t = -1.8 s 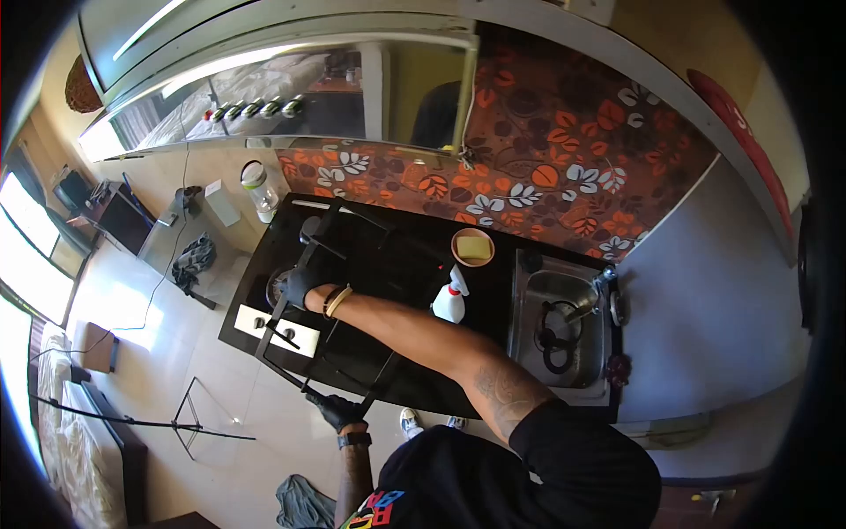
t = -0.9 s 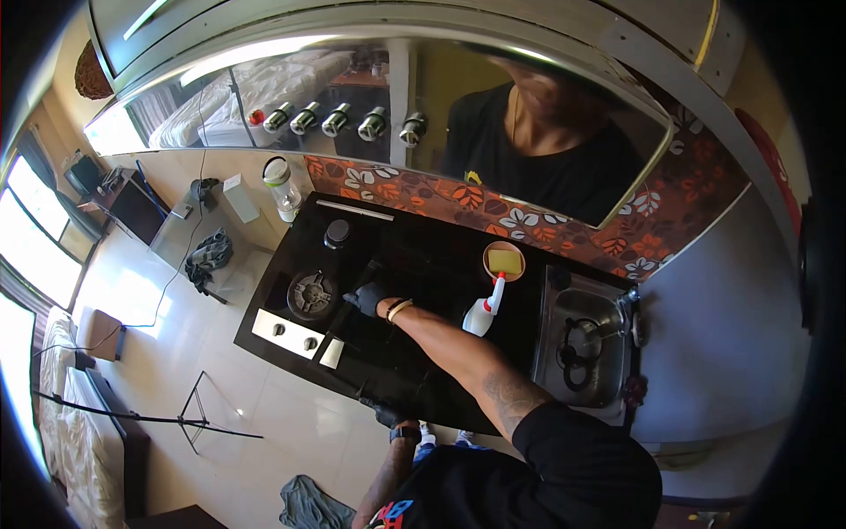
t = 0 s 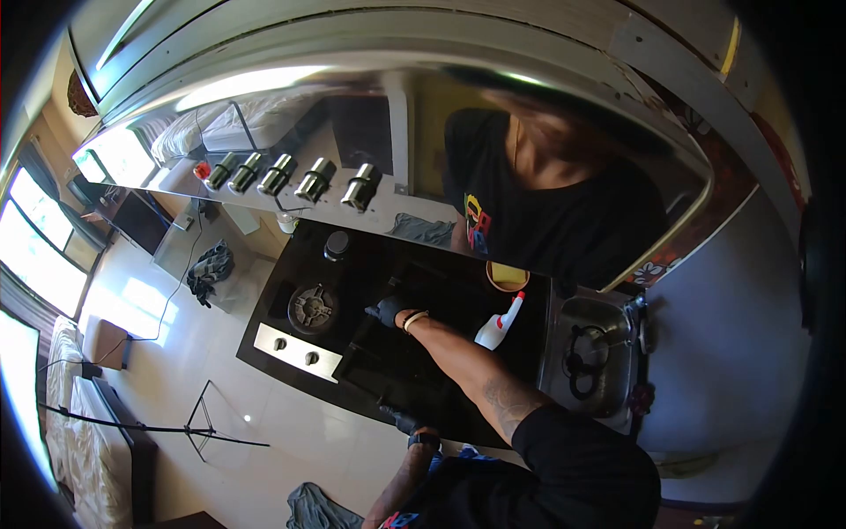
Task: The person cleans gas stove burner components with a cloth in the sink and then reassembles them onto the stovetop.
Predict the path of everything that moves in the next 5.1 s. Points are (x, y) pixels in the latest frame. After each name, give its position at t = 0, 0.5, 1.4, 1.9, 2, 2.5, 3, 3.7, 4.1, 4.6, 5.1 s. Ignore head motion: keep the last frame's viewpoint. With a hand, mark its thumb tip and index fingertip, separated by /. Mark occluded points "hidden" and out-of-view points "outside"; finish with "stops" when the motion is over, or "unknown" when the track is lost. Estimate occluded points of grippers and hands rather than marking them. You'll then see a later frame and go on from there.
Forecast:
rectangular black stove grate: (402, 348) (402, 347) (412, 333) (421, 335) stops
round black pronged pan support: (588, 348) (588, 348) (588, 348) (588, 348) (588, 348) (588, 348) (588, 348) (590, 349) (594, 342) (602, 364) (600, 358)
left hand: (398, 414)/(418, 413) (401, 410)/(422, 412) (398, 397)/(413, 402) (399, 402)/(400, 406) (392, 394)/(396, 405) (440, 388)/(442, 398) (539, 388)/(538, 397) (567, 405)/(567, 407) (576, 393)/(575, 400) (612, 346)/(609, 335) (625, 348)/(622, 344)
right hand: (364, 309)/(382, 314) (370, 310)/(385, 309) (424, 373)/(431, 372) (426, 373)/(432, 373) (427, 373)/(433, 373) (453, 376)/(452, 374) (599, 384)/(597, 384) (591, 368)/(590, 365) (605, 348)/(608, 344) (621, 361)/(615, 361) (619, 358)/(612, 357)

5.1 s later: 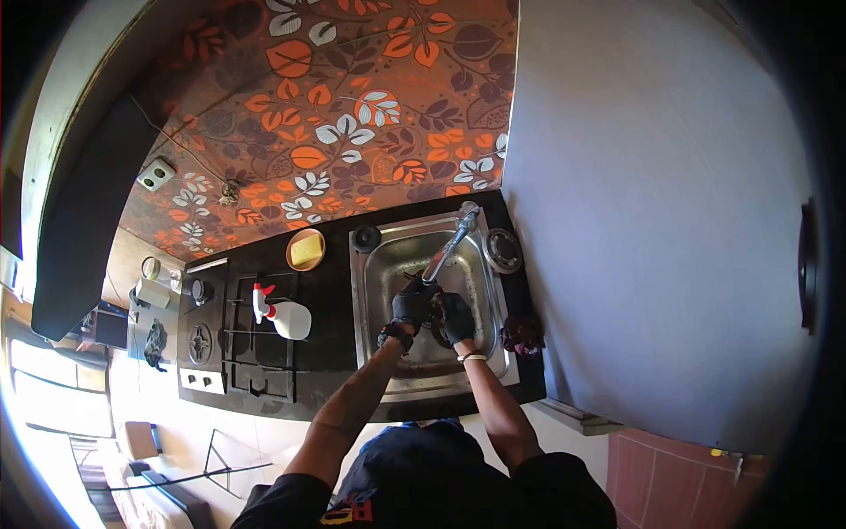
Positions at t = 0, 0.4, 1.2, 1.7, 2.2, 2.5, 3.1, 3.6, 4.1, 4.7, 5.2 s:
round black pronged pan support: (430, 302) (425, 303) (431, 309) (433, 308) (440, 301) (446, 300) (438, 299) (420, 310) (431, 315) (428, 314) (416, 313)
left hand: (435, 286)/(435, 281) (428, 289)/(430, 288) (433, 286)/(435, 285) (433, 294)/(427, 298) (443, 282)/(442, 282) (450, 291)/(451, 284) (432, 278)/(436, 280) (393, 316)/(403, 310) (404, 314)/(406, 313) (418, 295)/(416, 295) (391, 324)/(392, 315)
right hand: (447, 297)/(443, 297) (444, 303)/(443, 301) (434, 306)/(432, 301) (422, 326)/(425, 309) (437, 323)/(436, 310) (455, 322)/(453, 309) (453, 315)/(449, 315) (456, 296)/(440, 298) (468, 309)/(457, 305) (467, 300)/(457, 294) (427, 280)/(420, 281)

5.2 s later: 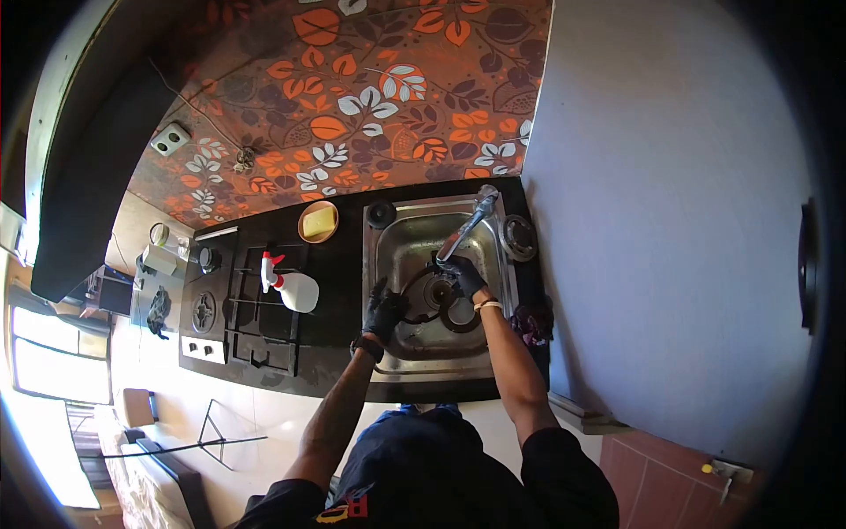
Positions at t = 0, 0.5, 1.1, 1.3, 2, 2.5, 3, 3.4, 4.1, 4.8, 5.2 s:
round black pronged pan support: (426, 294) (430, 296) (426, 294) (427, 292) (433, 293) (438, 290) (437, 280) (456, 288) (457, 302) (457, 297) (428, 301)
left hand: (400, 303)/(402, 294) (428, 293)/(428, 289) (414, 271)/(420, 281) (405, 274)/(414, 280) (417, 281)/(417, 288) (438, 266)/(432, 259) (421, 287)/(419, 274) (431, 303)/(437, 286) (433, 286)/(438, 292) (439, 267)/(440, 268) (390, 287)/(405, 294)
right hand: (441, 260)/(434, 260) (434, 274)/(430, 275) (448, 280)/(442, 281) (458, 267)/(452, 276) (462, 290)/(462, 282) (455, 320)/(459, 301) (457, 292)/(448, 286) (473, 301)/(472, 290) (478, 311)/(477, 297) (480, 296)/(480, 285) (450, 276)/(445, 271)

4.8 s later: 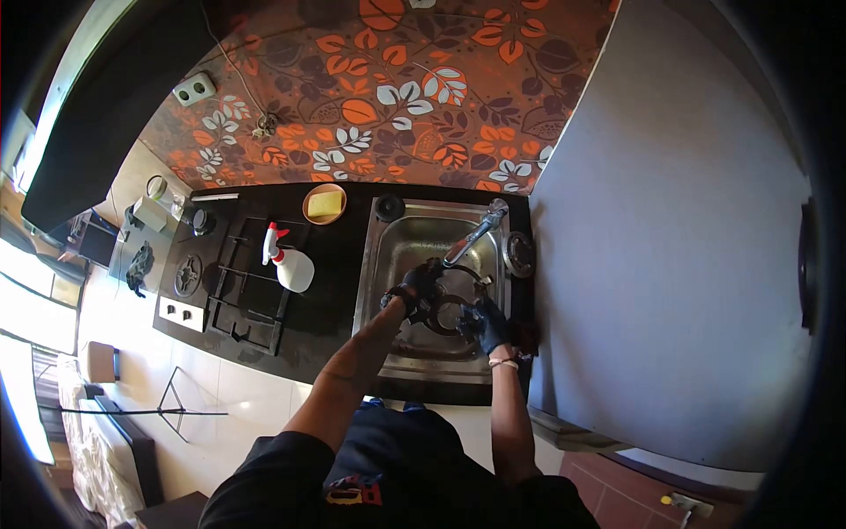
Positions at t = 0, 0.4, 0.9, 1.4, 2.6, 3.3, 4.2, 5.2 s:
round black pronged pan support: (453, 302) (425, 300) (433, 281) (405, 278) (380, 296) (394, 308) (411, 315) (408, 320)
maroon cloth: (524, 339) (524, 339) (524, 339) (526, 339) (453, 305) (438, 293) (428, 304) (422, 314)
left hand: (439, 269)/(439, 270) (391, 280)/(404, 289) (400, 287)/(409, 281) (381, 289)/(388, 279) (365, 283)/(369, 290) (378, 293)/(381, 300) (411, 315)/(403, 311) (420, 326)/(413, 315)
right hand: (478, 303)/(478, 293) (451, 279)/(446, 274) (472, 255)/(464, 252) (507, 324)/(522, 315) (456, 307)/(456, 294) (440, 297)/(446, 283) (441, 291)/(439, 282) (437, 312)/(425, 292)

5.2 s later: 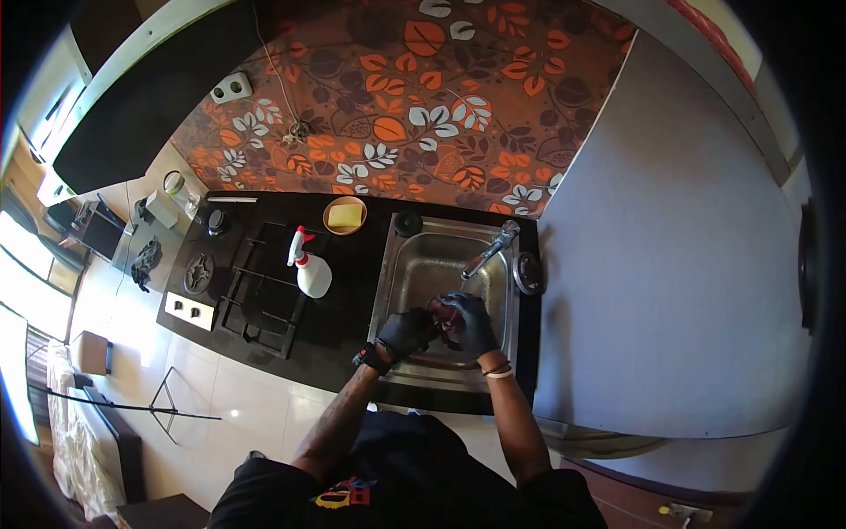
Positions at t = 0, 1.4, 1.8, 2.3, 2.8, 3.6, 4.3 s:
round black pronged pan support: (430, 325) (425, 325) (429, 326) (429, 328) (423, 304) (416, 319) (421, 306)
maroon cloth: (446, 319) (448, 343) (443, 338) (446, 316) (470, 290) (440, 278) (441, 304)
left hand: (442, 331)/(433, 321) (405, 304)/(411, 301) (441, 310)/(444, 302) (431, 325)/(446, 293) (417, 304)/(436, 267) (412, 306)/(432, 286) (428, 318)/(423, 292)
right hand: (456, 319)/(446, 300) (458, 323)/(459, 313) (459, 323)/(461, 312) (455, 313)/(454, 299) (472, 300)/(474, 282) (450, 291)/(452, 272) (442, 311)/(441, 291)

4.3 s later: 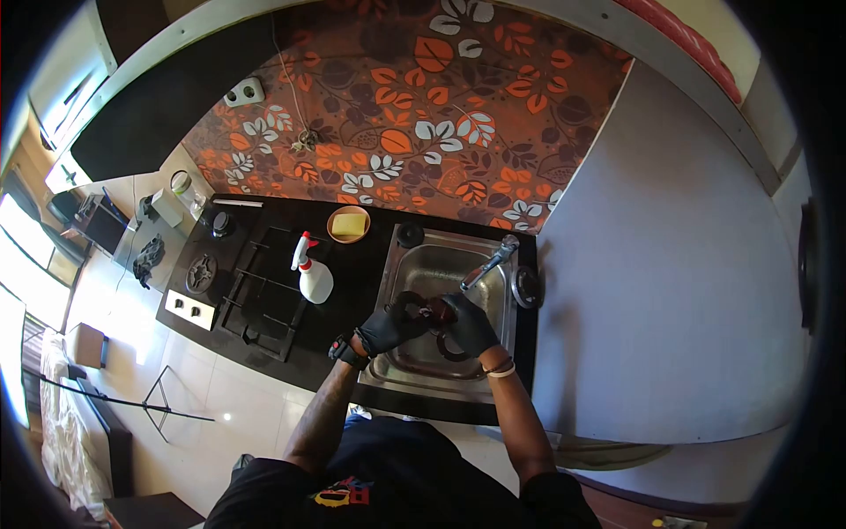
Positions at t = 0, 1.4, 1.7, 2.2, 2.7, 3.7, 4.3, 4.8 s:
round black pronged pan support: (420, 313) (425, 318) (419, 324) (427, 327) (429, 316) (433, 338) (438, 338) (427, 328)
maroon cloth: (440, 312) (450, 337) (485, 323) (454, 319) (459, 321) (456, 332) (462, 336) (478, 341)
left hand: (427, 325)/(423, 300) (414, 315)/(405, 312) (411, 321)/(403, 313) (423, 320)/(418, 312) (424, 303)/(410, 307) (436, 355)/(427, 346) (398, 327)/(416, 328) (385, 312)/(397, 313)
right hand: (441, 319)/(440, 300) (447, 337)/(451, 319) (478, 327)/(480, 306) (456, 322)/(453, 307) (461, 320)/(466, 305) (477, 318)/(468, 310) (484, 330)/(481, 314) (487, 327)/(477, 319)

